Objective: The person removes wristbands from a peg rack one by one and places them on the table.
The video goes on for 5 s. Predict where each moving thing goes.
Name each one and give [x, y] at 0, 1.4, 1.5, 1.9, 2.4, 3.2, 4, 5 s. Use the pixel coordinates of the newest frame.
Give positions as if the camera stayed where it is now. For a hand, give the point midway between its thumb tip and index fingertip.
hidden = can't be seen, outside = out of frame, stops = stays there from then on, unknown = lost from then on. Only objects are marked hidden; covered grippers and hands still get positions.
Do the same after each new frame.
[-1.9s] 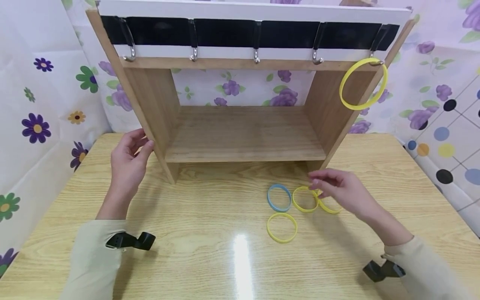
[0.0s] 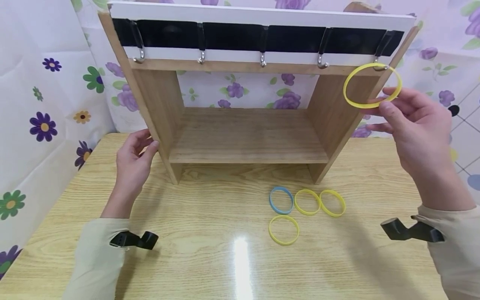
yellow wristband: [373, 86] [361, 98] [353, 105] [333, 132] [320, 163] [316, 199] [316, 229] [315, 229]
right hand: [373, 100] [366, 108] [361, 113] [340, 138] [329, 166] [325, 193] [324, 219] [323, 222]

